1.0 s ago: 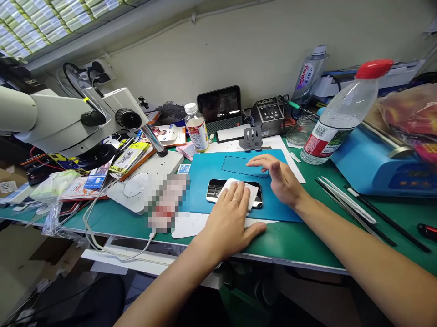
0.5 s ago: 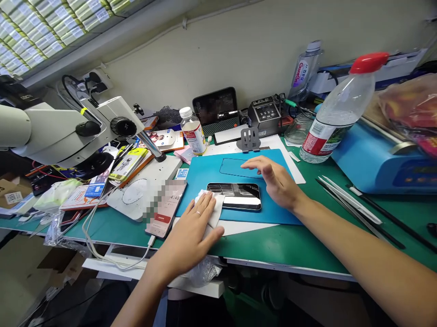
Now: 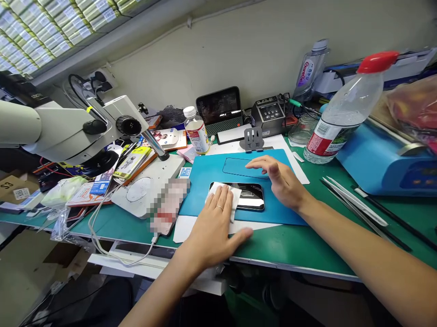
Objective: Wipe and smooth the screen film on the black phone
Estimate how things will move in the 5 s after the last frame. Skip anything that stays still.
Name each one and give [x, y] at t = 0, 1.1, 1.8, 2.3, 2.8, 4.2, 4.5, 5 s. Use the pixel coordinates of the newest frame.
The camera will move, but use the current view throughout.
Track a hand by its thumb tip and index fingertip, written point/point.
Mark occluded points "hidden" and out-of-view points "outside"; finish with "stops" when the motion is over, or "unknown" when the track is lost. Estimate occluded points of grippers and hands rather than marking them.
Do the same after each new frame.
white cleaning wipe: [225, 198] [237, 202] [217, 192] [235, 190] [216, 197] [219, 200] [233, 199] [215, 195]
left hand: [252, 227]/[232, 190] [291, 242]/[247, 194] [250, 212]/[224, 186] [277, 210]/[243, 179] [233, 214]/[224, 192] [242, 223]/[226, 192] [259, 222]/[239, 189] [236, 210]/[221, 187]
right hand: [272, 163]/[244, 170] [267, 162]/[244, 163] [268, 156]/[250, 159] [262, 155]/[254, 160] [257, 158]/[251, 163] [245, 177]/[244, 170] [251, 170]/[251, 162] [251, 175]/[254, 155]

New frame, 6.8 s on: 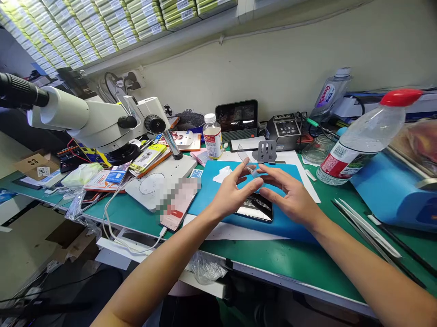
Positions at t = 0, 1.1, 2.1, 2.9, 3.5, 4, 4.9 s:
clear screen film: [254, 173] [241, 180] [246, 201] stops
left hand: [264, 178]/[253, 157] [236, 200]/[241, 180] [226, 211]/[229, 181] [223, 208]/[230, 184] stops
right hand: [260, 190]/[256, 168] [256, 197]/[253, 175] [261, 218]/[258, 190] [259, 220]/[255, 191] [262, 218]/[258, 190] [268, 219]/[261, 189] [268, 220]/[259, 196]

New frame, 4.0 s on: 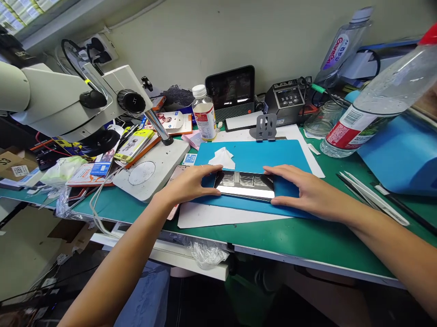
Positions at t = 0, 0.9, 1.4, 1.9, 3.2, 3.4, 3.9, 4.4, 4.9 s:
white cleaning wipe: [222, 158] [222, 158] [222, 158] [222, 158] [274, 193] [252, 189] [250, 191] [228, 185] [229, 188]
left hand: [220, 192]/[224, 167] [218, 193]/[224, 165] [219, 193]/[224, 167] [221, 195]/[226, 169] [292, 235]/[281, 192] [267, 225]/[258, 189] [270, 222]/[256, 187] [234, 197]/[235, 183] [227, 189]/[231, 182]
right hand: [271, 198]/[261, 168] [271, 200]/[259, 176] [267, 205]/[256, 180] [271, 193]/[265, 166] [302, 158]/[276, 162] [302, 159]/[275, 162] [297, 161]/[272, 164] [302, 163]/[274, 164] [302, 163]/[274, 165]

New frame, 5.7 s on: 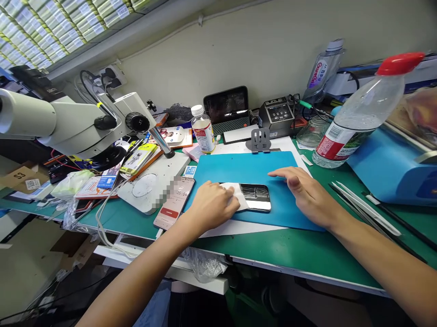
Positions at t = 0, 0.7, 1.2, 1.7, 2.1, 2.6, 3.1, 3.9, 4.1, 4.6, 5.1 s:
white cleaning wipe: [234, 195] [232, 197] [218, 202] [258, 201] [250, 199] [257, 202] [247, 200] [216, 202] [235, 200] [227, 205] [228, 203]
left hand: [233, 196]/[227, 200] [232, 199]/[230, 199] [214, 209]/[219, 200] [267, 218]/[256, 214] [254, 212]/[247, 205] [269, 216]/[256, 204] [257, 211]/[245, 202] [225, 209]/[215, 198] [252, 209]/[235, 199] [245, 217]/[225, 210] [241, 208]/[226, 214]
right hand: [288, 176]/[266, 177] [283, 176]/[262, 178] [284, 176]/[263, 177] [283, 173]/[264, 176] [283, 173]/[266, 177] [285, 174]/[265, 178] [285, 173]/[265, 178] [266, 185]/[262, 180] [264, 183]/[261, 179] [274, 176]/[262, 180] [277, 175]/[262, 178]

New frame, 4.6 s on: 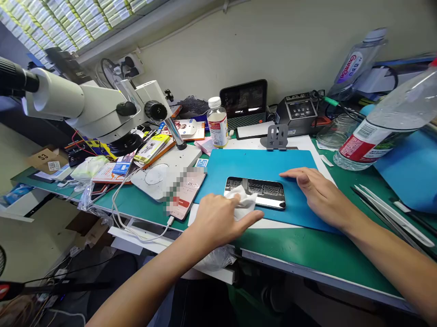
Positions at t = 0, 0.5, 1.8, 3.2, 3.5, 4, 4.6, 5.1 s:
white cleaning wipe: [241, 200] [242, 198] [255, 187] [248, 197] [232, 195] [226, 170] [221, 169] [221, 169]
left hand: [261, 213]/[238, 205] [257, 204]/[239, 209] [253, 185]/[248, 194] [249, 205]/[247, 196] [231, 201]/[229, 192] [223, 172]/[225, 163] [240, 202]/[239, 174] [242, 204]/[238, 173]
right hand: [295, 174]/[279, 178] [299, 174]/[279, 177] [298, 175]/[279, 178] [292, 178]/[279, 180] [273, 206]/[270, 182] [276, 210]/[273, 186] [278, 208]/[276, 181] [278, 208]/[274, 182]

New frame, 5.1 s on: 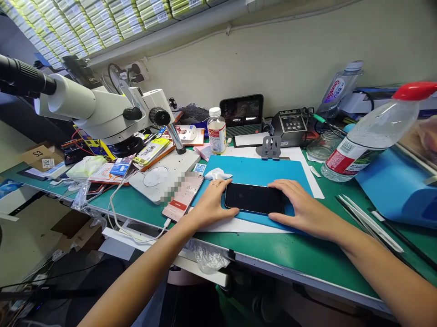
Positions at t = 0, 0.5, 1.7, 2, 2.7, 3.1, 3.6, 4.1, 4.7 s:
right hand: [270, 213]/[267, 189] [233, 186]/[229, 187] [239, 182]/[233, 186] stops

